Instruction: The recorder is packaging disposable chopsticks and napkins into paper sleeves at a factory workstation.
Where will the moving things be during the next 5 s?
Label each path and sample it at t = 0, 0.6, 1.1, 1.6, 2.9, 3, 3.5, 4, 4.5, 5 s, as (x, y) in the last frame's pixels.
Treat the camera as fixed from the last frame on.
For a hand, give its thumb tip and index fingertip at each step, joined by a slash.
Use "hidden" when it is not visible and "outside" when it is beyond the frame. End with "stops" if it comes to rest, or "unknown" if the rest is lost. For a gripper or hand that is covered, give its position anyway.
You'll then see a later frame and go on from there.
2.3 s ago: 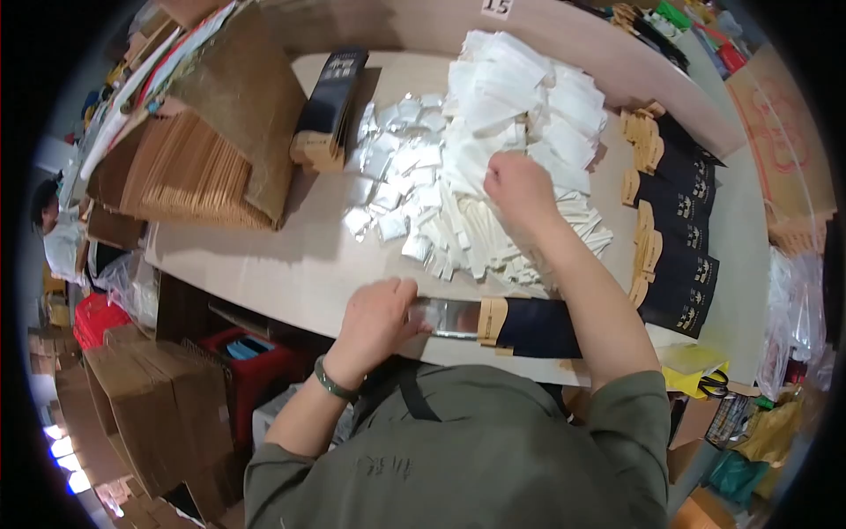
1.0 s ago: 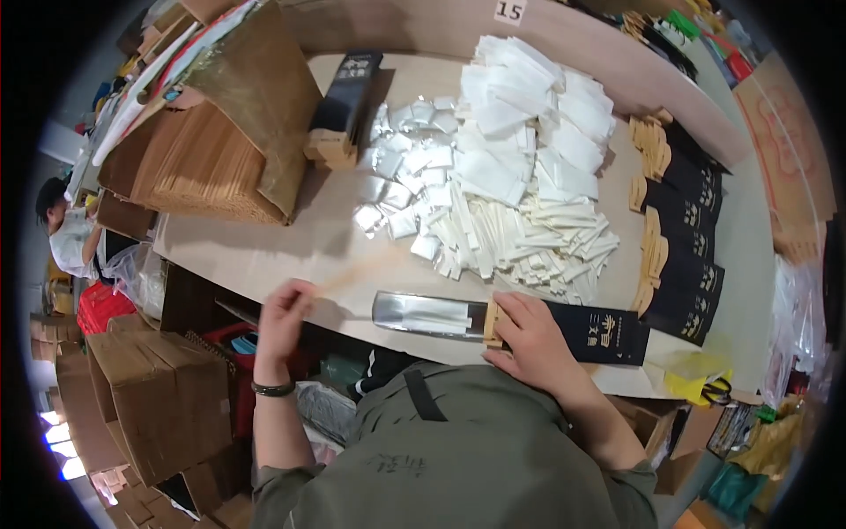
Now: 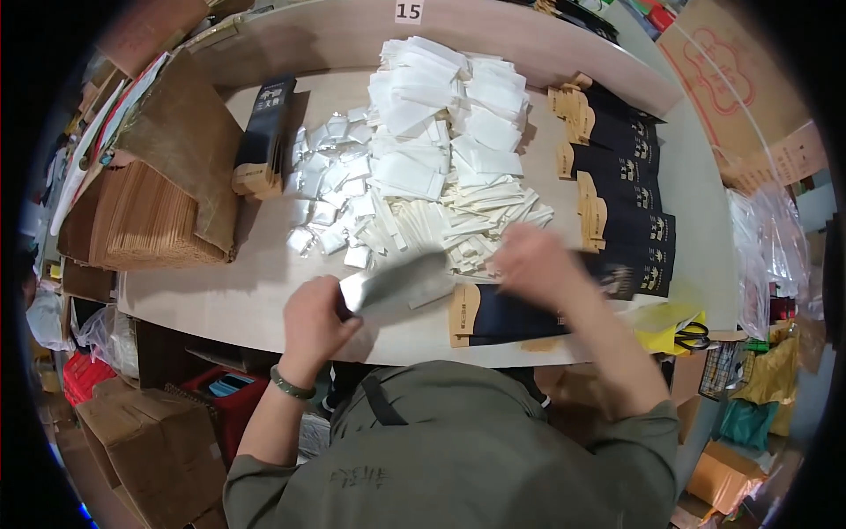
shiny metal scoop tray: (397, 282) (411, 294) (355, 317) stops
black and tan paper sleeve: (582, 275) (629, 272) hidden hidden hidden hidden hidden hidden hidden hidden
black and tan paper sleeve: (522, 315) (537, 312) (511, 315) (511, 315) (511, 315) (511, 315) (511, 315) (511, 315) (511, 315) (491, 326)
pair of wooden chopsticks: hidden hidden hidden hidden hidden hidden (144, 222) (287, 262) (354, 276) (395, 307)
folded white napkin: hidden hidden hidden hidden hidden hidden (418, 174) (371, 306) (372, 317) (389, 304)
small silver sachet: hidden hidden hidden (312, 236) (387, 325) (387, 325) (387, 325) hidden hidden hidden
paper-wrapped toothpick: hidden hidden hidden hidden (416, 210) (424, 224) (403, 273) (381, 325) (374, 327) hidden
left hand: (354, 319)/(337, 294) (381, 338)/(372, 303) (362, 302)/(351, 263) (315, 250)/(307, 228) (166, 207)/(163, 199) (167, 207)/(166, 201) (148, 276)/(148, 269) (279, 317)/(282, 318) (307, 308)/(309, 314) (370, 311)/(370, 302)
right hand: (509, 276)/(506, 265) (451, 317)/(473, 314) (398, 281)/(411, 281) (402, 237)/(417, 236) (421, 224)/(426, 225) (427, 226)/(432, 227) (424, 185)/(431, 185) (397, 314)/(401, 310) (391, 334)/(395, 322) (423, 343)/(425, 315)

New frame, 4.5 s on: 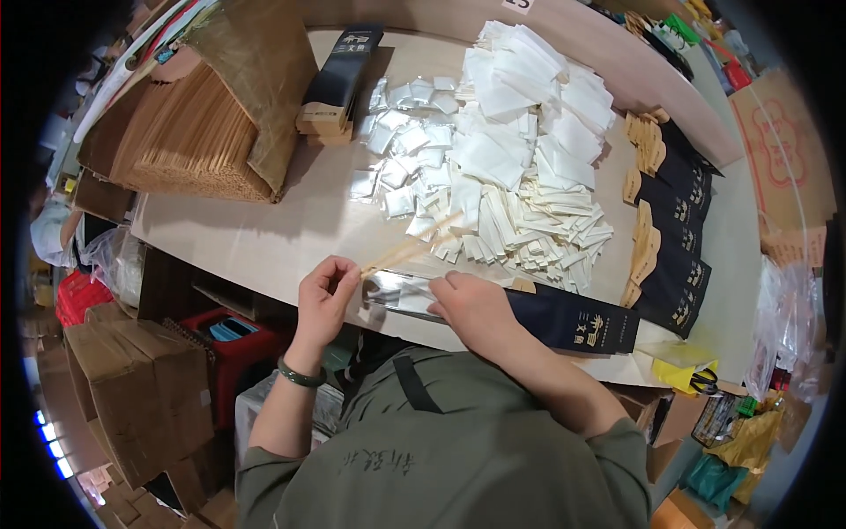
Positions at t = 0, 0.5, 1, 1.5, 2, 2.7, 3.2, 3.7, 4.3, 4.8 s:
shiny metal scoop tray: (410, 294) (410, 294) (459, 304) (535, 315) (449, 313) (419, 292) (419, 292) (419, 292) (419, 292) (457, 293)
black and tan paper sleeve: (553, 320) (535, 326) (583, 316) (667, 306) hidden hidden hidden hidden hidden hidden
black and tan paper sleeve: hidden (570, 311) (578, 316) (585, 321) (553, 316) (557, 319) (557, 319) (557, 319) (542, 334) (564, 330)
pair of wooden chopsticks: (407, 247) (444, 288) hidden hidden hidden hidden hidden hidden hidden hidden
pair of wooden chopsticks: hidden hidden hidden hidden hidden hidden hidden (176, 122) (448, 301) hidden
folded white napkin: (418, 294) (439, 284) hidden hidden hidden hidden hidden hidden hidden hidden
folded white napkin: hidden (458, 203) (458, 203) (458, 203) (458, 203) (463, 203) (421, 290) (420, 287) (445, 288) hidden
small silver sachet: hidden hidden (417, 228) (417, 228) (417, 228) (397, 248) hidden hidden hidden hidden
left hand: (350, 270)/(350, 277) (417, 287)/(420, 277) (415, 312)/(414, 277) (466, 352)/(467, 318) (422, 334)/(430, 285) (380, 262)/(392, 238) (224, 144)/(214, 139) (172, 168)/(176, 165) (424, 295)/(430, 286) (433, 310)/(438, 268)
right hand: (434, 314)/(441, 302) (465, 330)/(474, 302) (511, 311)/(507, 293) (498, 317)/(515, 298) (469, 306)/(474, 303) (466, 222)/(469, 225) (453, 303)/(450, 295) (441, 305)/(443, 290) (459, 331)/(469, 312) (477, 332)/(477, 313)

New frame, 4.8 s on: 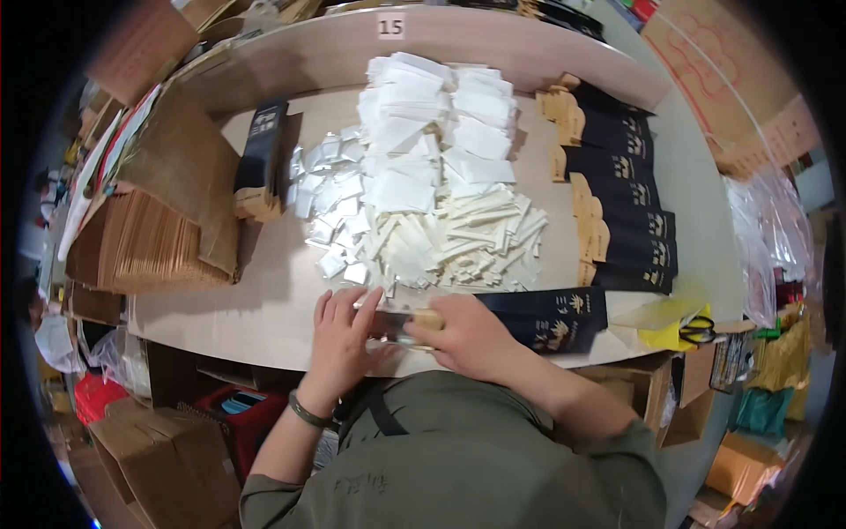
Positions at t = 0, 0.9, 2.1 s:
shiny metal scoop tray: (395, 324) (411, 318) (393, 343)
black and tan paper sleeve: (516, 331) (625, 272) hidden
black and tan paper sleeve: (535, 308) (534, 316) (502, 324)
left hand: (389, 344)/(379, 305) (381, 357)/(371, 317) (358, 344)/(347, 334)
right hand: (434, 353)/(426, 336) (451, 320)/(465, 320) (420, 194)/(426, 192)

